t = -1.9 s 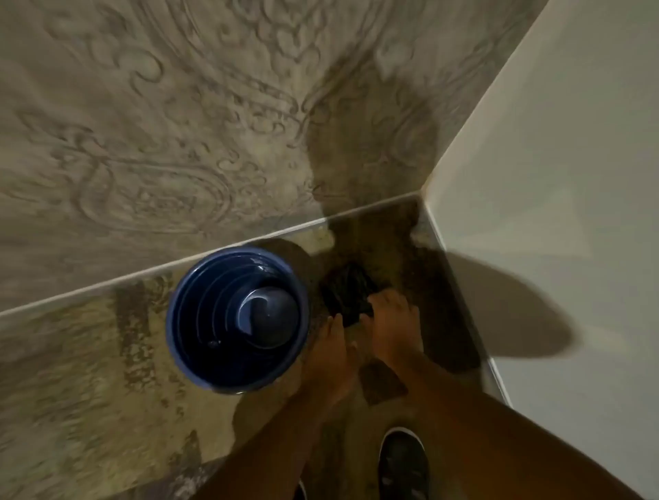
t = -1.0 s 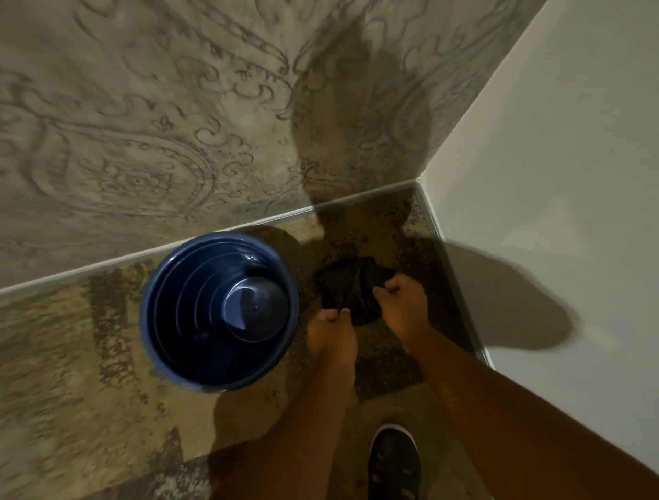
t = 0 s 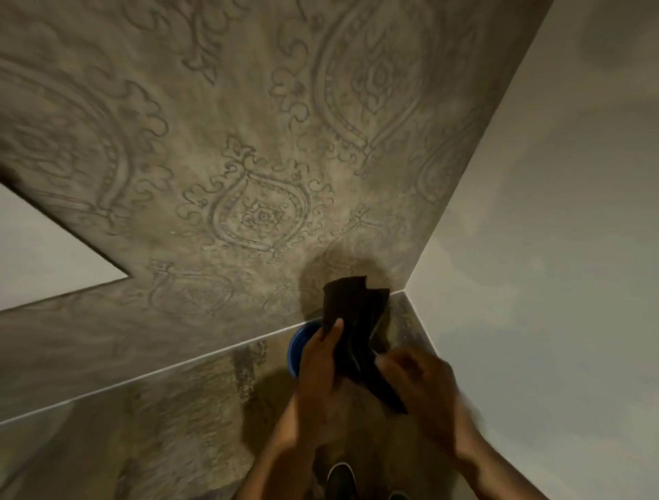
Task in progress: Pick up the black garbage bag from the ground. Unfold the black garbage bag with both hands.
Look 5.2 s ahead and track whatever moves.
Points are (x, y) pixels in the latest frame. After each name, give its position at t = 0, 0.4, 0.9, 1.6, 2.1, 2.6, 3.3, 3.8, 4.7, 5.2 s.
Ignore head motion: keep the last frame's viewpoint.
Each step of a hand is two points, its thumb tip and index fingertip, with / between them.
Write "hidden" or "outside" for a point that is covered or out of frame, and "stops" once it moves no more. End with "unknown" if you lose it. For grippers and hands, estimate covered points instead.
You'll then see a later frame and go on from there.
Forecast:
black garbage bag: (356, 335) (367, 380) (377, 439) (365, 451) (322, 441) (312, 411) (286, 430) (291, 433) (279, 436) (296, 437)
left hand: (342, 321)/(351, 329) (337, 361)/(346, 344) (349, 434)/(370, 411) (283, 444)/(270, 439) (323, 424)/(340, 431) (283, 450)/(305, 444) (218, 441)/(234, 440) (191, 410)/(206, 406) (185, 413)/(210, 404) (185, 421)/(205, 419)
right hand: (374, 362)/(382, 367) (373, 352)/(379, 364) (388, 438)/(364, 437) (402, 437)/(399, 447) (342, 487)/outside (398, 400)/(398, 380) (348, 401)/(352, 409) (368, 390)/(370, 408) (345, 429)/(346, 423) (365, 396)/(342, 397)

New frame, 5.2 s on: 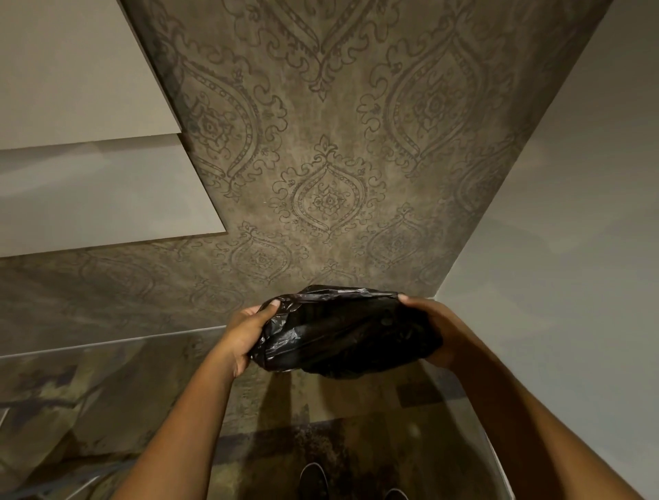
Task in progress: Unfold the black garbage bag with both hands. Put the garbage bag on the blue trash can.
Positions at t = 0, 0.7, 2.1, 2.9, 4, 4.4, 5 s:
black garbage bag: (345, 332) (298, 329) (294, 309) (288, 307) (358, 298) (360, 332) (357, 329)
left hand: (279, 304)/(288, 310) (275, 288)/(285, 291) (250, 255)/(255, 260) (251, 255)/(258, 264) (311, 279)/(318, 277) (320, 320)/(326, 318) (318, 323)/(320, 322)
right hand: (397, 301)/(381, 307) (298, 311)/(311, 283) (279, 376)/(273, 341) (306, 309)/(314, 296) (410, 290)/(405, 290) (406, 328)/(405, 329) (393, 308)/(392, 312)

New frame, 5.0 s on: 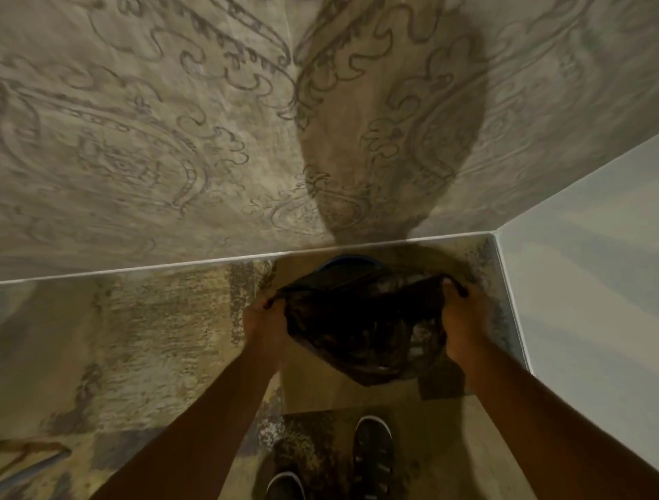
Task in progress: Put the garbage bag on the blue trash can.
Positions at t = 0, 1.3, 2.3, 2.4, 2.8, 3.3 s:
black garbage bag: (366, 323) (354, 277) (355, 287) (355, 277) (351, 269) (356, 293)
left hand: (283, 305)/(287, 303) (289, 261)/(307, 265) (284, 269)/(296, 271) (284, 261)/(304, 266) (288, 254)/(306, 254) (291, 297)/(299, 299)
right hand: (446, 280)/(441, 285) (407, 257)/(397, 264) (420, 263)/(407, 267) (421, 249)/(406, 254) (407, 257)/(392, 260) (416, 294)/(403, 296)

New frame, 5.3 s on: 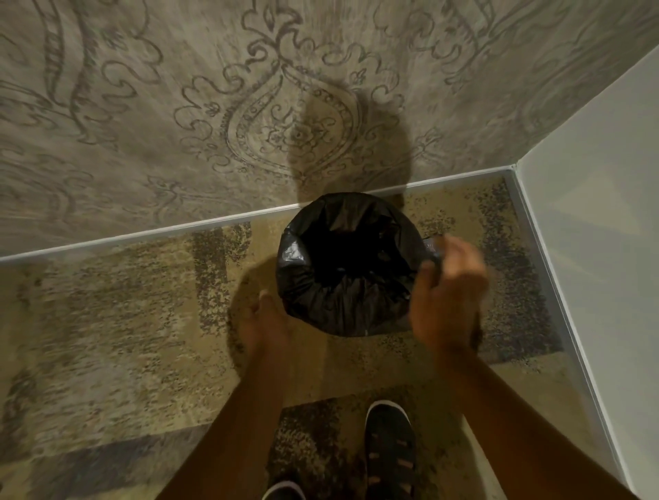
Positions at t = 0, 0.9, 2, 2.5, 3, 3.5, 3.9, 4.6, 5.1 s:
black garbage bag: (352, 265) (354, 266) (354, 261) (360, 264) (356, 266) (354, 267) (352, 267) (308, 269) (282, 272)
blue trash can: (350, 270) (350, 270) (350, 270) (350, 270) (350, 270) (350, 270) (351, 267) (306, 272) (279, 276)
left hand: (266, 295)/(275, 295) (330, 302)/(327, 286) (294, 295)/(270, 252) (287, 254)/(288, 238) (293, 250)/(302, 250) (287, 261)/(303, 245) (279, 264)/(270, 248) (245, 301)/(258, 287) (224, 297)/(231, 284)
right hand: (430, 261)/(438, 241) (374, 313)/(396, 301) (320, 298)/(324, 265) (446, 227)/(431, 246) (443, 243)/(413, 262) (433, 254)/(423, 278) (477, 268)/(462, 277) (373, 271)/(378, 265) (338, 266)/(343, 265)

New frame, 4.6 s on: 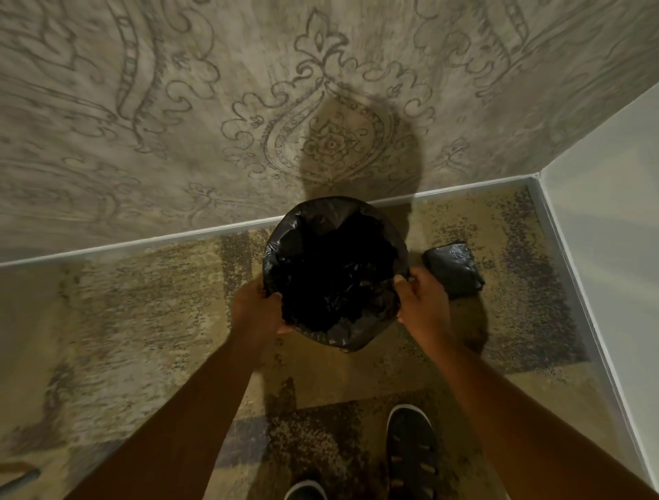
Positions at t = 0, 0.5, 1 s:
black garbage bag: (336, 272) (310, 275) (301, 285)
blue trash can: (336, 275) (311, 278) (301, 289)
left hand: (275, 302)/(288, 289) (255, 297)/(262, 285) (249, 297)/(212, 274)
right hand: (399, 276)/(402, 270) (365, 270)/(368, 269) (357, 268)/(400, 239)

